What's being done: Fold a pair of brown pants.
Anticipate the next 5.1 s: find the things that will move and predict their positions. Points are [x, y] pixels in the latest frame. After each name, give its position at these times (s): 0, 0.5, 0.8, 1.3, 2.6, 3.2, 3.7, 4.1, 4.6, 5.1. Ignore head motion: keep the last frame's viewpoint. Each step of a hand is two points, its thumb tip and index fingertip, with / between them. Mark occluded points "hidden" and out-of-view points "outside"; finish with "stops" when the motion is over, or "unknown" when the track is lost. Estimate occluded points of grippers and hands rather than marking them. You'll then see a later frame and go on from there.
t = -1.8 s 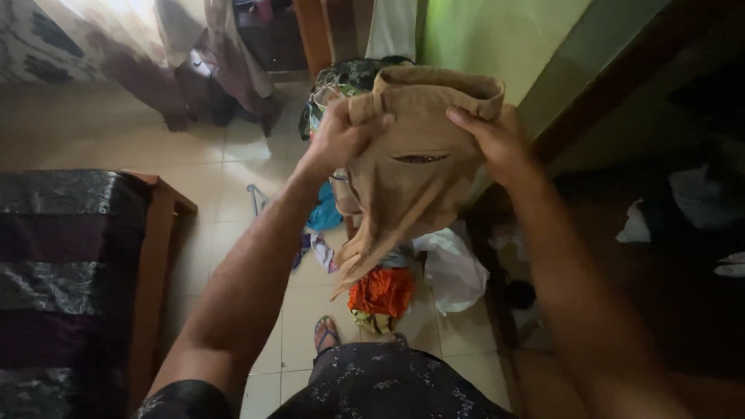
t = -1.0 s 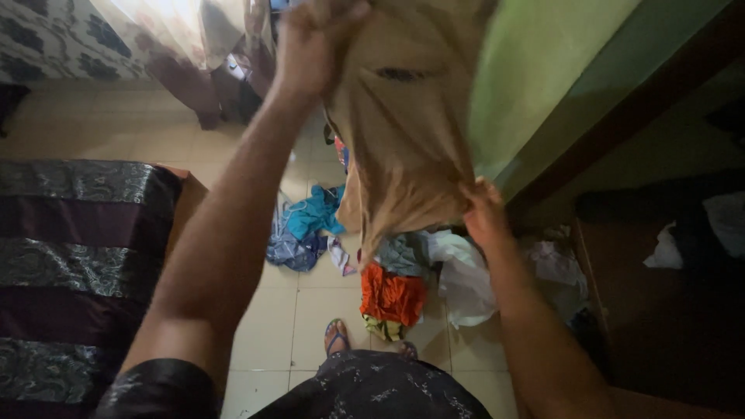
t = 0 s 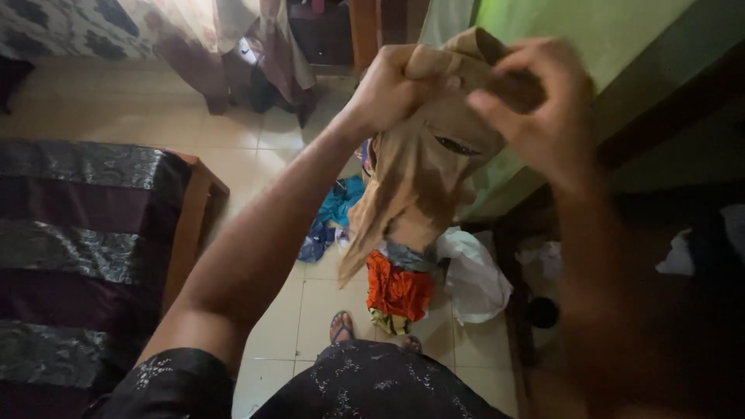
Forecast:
brown pants: [421, 163] [420, 192] [414, 206] [431, 159] [405, 187] [421, 204] [434, 193] [428, 216] [399, 231] [425, 200]
left hand: [450, 85]/[449, 73] [429, 99]/[435, 115] [429, 96]/[450, 107] [384, 79]/[393, 82] [366, 133]/[366, 112] [382, 155]/[390, 141] [412, 155]/[400, 157] [435, 171]/[426, 169] [449, 209]/[440, 181] [419, 172]/[437, 161]
right hand: [488, 92]/[519, 63] [445, 122]/[476, 113] [419, 142]/[444, 138] [518, 126]/[517, 136] [461, 188]/[478, 177] [471, 196]/[483, 189] [476, 180]/[484, 179] [452, 186]/[455, 187] [459, 177]/[455, 182] [480, 181]/[475, 165]

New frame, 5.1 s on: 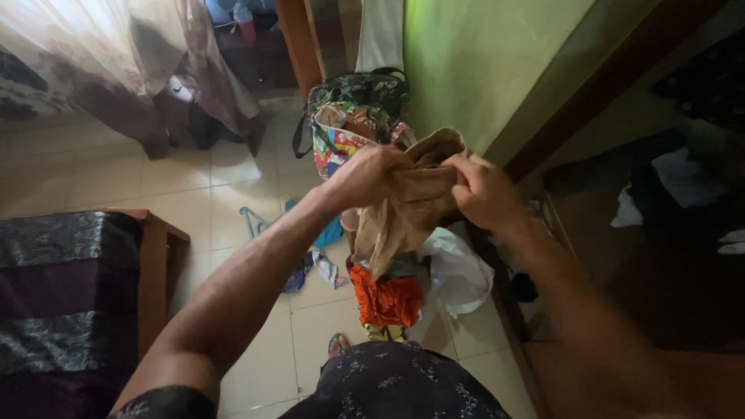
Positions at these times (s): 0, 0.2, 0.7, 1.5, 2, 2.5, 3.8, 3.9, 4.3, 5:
brown pants: [407, 207] [406, 207] [403, 228] [453, 202] [428, 221] [431, 211] [420, 218] [415, 210] [412, 225] [417, 208]
left hand: [396, 181]/[410, 167] [396, 176]/[413, 164] [399, 177]/[420, 163] [419, 200]/[421, 206] [419, 153]/[425, 168] [417, 210]/[427, 185] [370, 175]/[385, 173] [381, 179]/[395, 169] [380, 189]/[399, 187] [386, 157]/[388, 162]
right hand: [456, 178]/[447, 164] [450, 185]/[459, 170] [418, 195]/[432, 153] [485, 155]/[495, 144] [492, 229]/[455, 225] [474, 223]/[455, 210] [443, 191]/[431, 182] [433, 209]/[422, 196] [428, 190]/[419, 185] [450, 158]/[459, 165]

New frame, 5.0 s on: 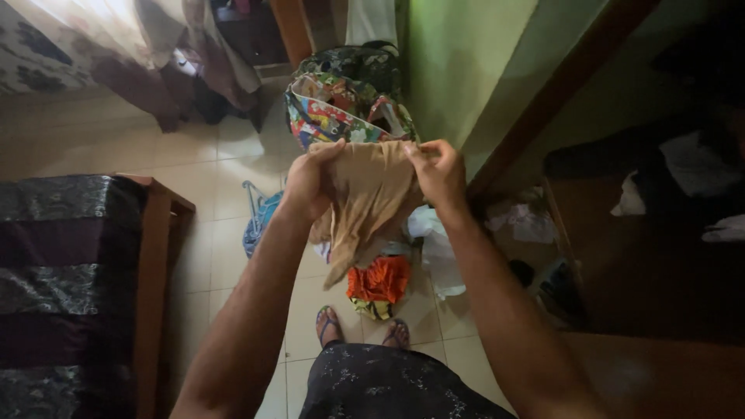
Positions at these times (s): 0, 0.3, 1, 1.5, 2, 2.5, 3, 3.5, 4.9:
brown pants: [370, 196] [343, 193] [316, 202] [291, 193] [259, 194] [253, 189] [247, 185] [250, 188] [256, 193]
left hand: [337, 142]/[340, 147] [315, 148]/[335, 154] [266, 142]/[289, 150] [230, 141]/[254, 148] [196, 134]/[218, 156] [192, 123]/[217, 145] [171, 112]/[197, 129] [186, 122]/[214, 136] [202, 136]/[226, 153]
right hand: [408, 147]/[420, 156] [358, 178]/[385, 187] [364, 155]/[355, 160] [346, 149]/[333, 162] [304, 142]/[297, 155] [300, 138]/[294, 138] [312, 144]/[291, 143] [303, 183]/[297, 185] [305, 181]/[298, 176]

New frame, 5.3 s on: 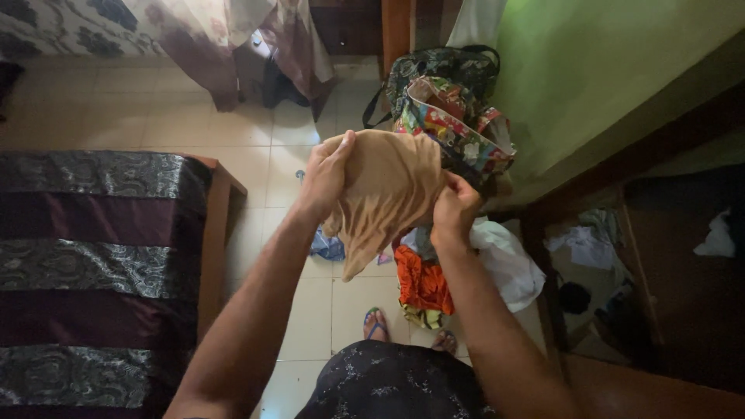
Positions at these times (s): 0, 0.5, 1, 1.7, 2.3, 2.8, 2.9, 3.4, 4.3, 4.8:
brown pants: [387, 192] [386, 193] [391, 196] [390, 200] [386, 198] [391, 192] [391, 192] [406, 184] [466, 206] [504, 209]
left hand: [349, 133]/[367, 147] [348, 135]/[369, 147] [353, 140]/[372, 158] [350, 142]/[368, 159] [354, 148]/[368, 167] [351, 135]/[372, 150] [353, 135]/[370, 152] [350, 134]/[372, 139] [456, 176]/[469, 164] [490, 161]/[504, 157]
right hand: [439, 180]/[434, 171] [441, 171]/[424, 167] [444, 172]/[424, 169] [466, 162]/[454, 167] [435, 174]/[433, 188] [444, 186]/[427, 175] [433, 198]/[421, 185] [454, 144]/[438, 152] [523, 153]/[509, 155] [571, 164]/[567, 166]

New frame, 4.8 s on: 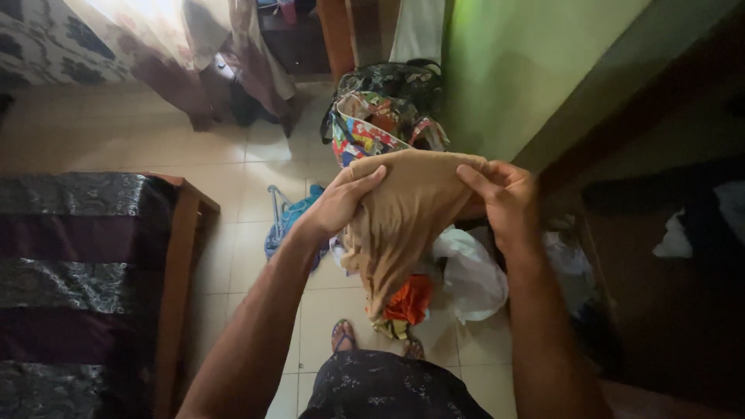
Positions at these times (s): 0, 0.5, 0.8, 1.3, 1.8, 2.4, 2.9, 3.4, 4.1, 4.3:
brown pants: [405, 215] [437, 220] [449, 227] [430, 211] [395, 212] [354, 185] [332, 170] [317, 164] [330, 220] [331, 231]
left hand: [383, 169]/[403, 165] [408, 166]/[425, 165] [420, 170]/[441, 170] [400, 159]/[428, 161] [341, 155]/[372, 153] [276, 126]/[317, 120] [241, 113]/[288, 108] [262, 124]/[306, 121] [294, 187]/[325, 189] [293, 185]/[317, 190]
right hand: [465, 170]/[464, 172] [506, 173]/[508, 181] [520, 177]/[512, 190] [451, 239]/[452, 237] [447, 215]/[445, 217] [401, 243]/[389, 235] [401, 258]/[383, 249] [396, 190]/[395, 180] [353, 179]/[340, 183] [351, 180]/[340, 185]

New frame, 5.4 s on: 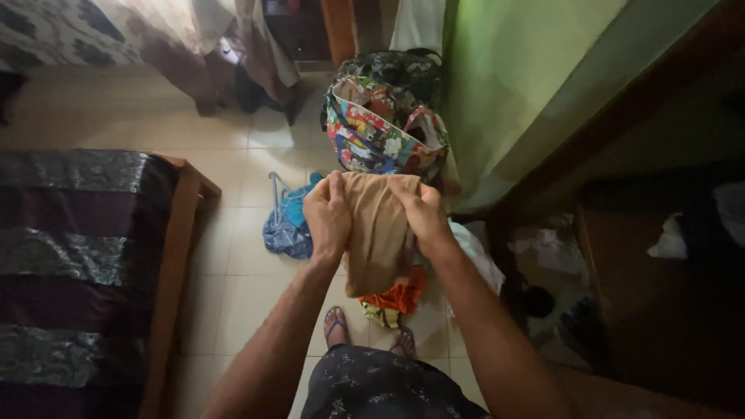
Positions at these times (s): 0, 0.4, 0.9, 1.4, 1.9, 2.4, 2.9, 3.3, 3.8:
brown pants: [378, 230] [373, 226] [372, 237] [370, 243] [365, 231] [359, 211] [335, 205] [309, 193] [302, 190]
left hand: [333, 173]/[344, 189] [327, 180]/[345, 186] [327, 177]/[329, 184] [312, 195]/[323, 216] [318, 196]/[339, 198] [329, 211]/[342, 221] [302, 164]/[322, 171] [296, 148]/[315, 156] [283, 142]/[291, 152]
right hand: [393, 179]/[391, 192] [406, 186]/[401, 201] [393, 188]/[389, 206] [390, 192]/[388, 210] [390, 175]/[387, 192] [390, 164]/[378, 169] [369, 165]/[363, 180] [326, 186]/[335, 161] [340, 187]/[328, 165]

